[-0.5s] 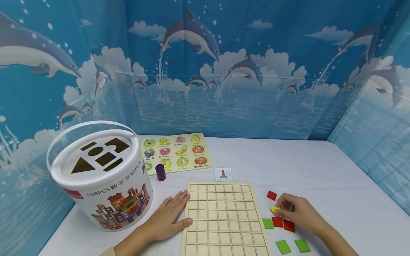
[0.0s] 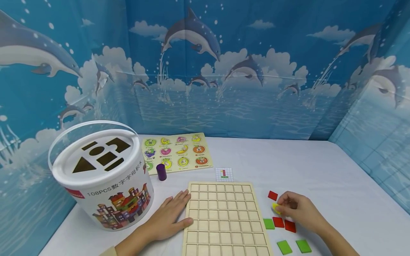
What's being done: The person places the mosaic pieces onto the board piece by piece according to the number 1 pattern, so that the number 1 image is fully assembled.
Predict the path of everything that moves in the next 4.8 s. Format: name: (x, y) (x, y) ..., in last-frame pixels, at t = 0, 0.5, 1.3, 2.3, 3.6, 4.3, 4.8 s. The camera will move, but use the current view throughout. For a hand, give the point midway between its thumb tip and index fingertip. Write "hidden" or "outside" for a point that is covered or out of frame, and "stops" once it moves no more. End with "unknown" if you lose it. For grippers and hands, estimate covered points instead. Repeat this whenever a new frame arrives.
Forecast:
yellow triangular mosaic tile: (276, 208) (271, 208) (253, 196) (231, 190) (214, 194) (213, 196) (213, 197)
right hand: (282, 207) (276, 206) (258, 191) (235, 187) (219, 191) (219, 194) (218, 195)

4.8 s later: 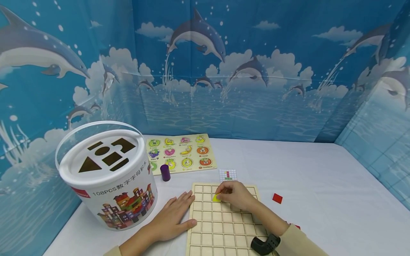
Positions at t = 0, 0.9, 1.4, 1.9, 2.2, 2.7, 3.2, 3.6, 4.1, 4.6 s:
right hand: (222, 197) (223, 196) (223, 194) (230, 192) (234, 194) (249, 194) (267, 192) (281, 189) (286, 190) (283, 197)

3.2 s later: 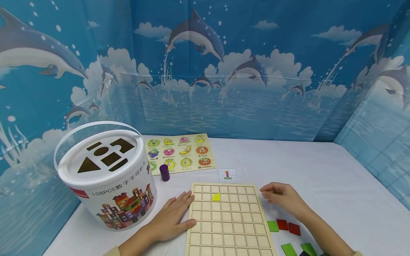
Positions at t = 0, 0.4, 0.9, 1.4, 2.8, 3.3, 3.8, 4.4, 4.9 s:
red square mosaic tile: (277, 198) (277, 198) (277, 198) (276, 197) (275, 198) (268, 198) (257, 198) (245, 196) (235, 195)
right hand: (267, 192) (280, 188) (285, 190) (282, 197) (281, 195) (273, 194) (262, 194) (250, 192) (239, 192)

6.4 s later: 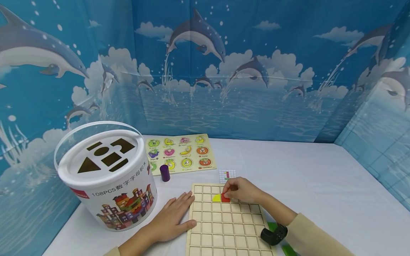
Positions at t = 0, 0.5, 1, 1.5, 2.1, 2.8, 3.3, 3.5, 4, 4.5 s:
right hand: (230, 195) (230, 196) (233, 196) (244, 197) (259, 201) (281, 212) (289, 219) (290, 222) stops

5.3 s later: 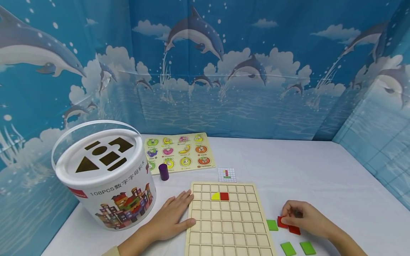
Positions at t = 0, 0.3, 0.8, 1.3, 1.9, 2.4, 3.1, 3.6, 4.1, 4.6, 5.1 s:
red square mosaic tile: (283, 222) (281, 219) (265, 213) (253, 209) (239, 206) (231, 206) (225, 206) stops
right hand: (289, 218) (287, 215) (271, 208) (258, 205) (244, 202) (235, 202) (231, 202) (231, 204) (232, 204) (240, 205) (252, 205)

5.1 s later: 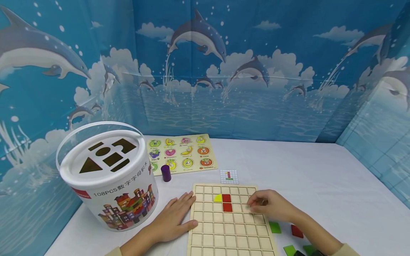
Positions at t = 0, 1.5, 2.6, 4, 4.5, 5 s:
red square mosaic tile: (297, 231) (297, 231) (296, 230) (295, 225) (287, 224) (276, 222)
right hand: (254, 207) (292, 216) (298, 228) (294, 220) (287, 219) (276, 217)

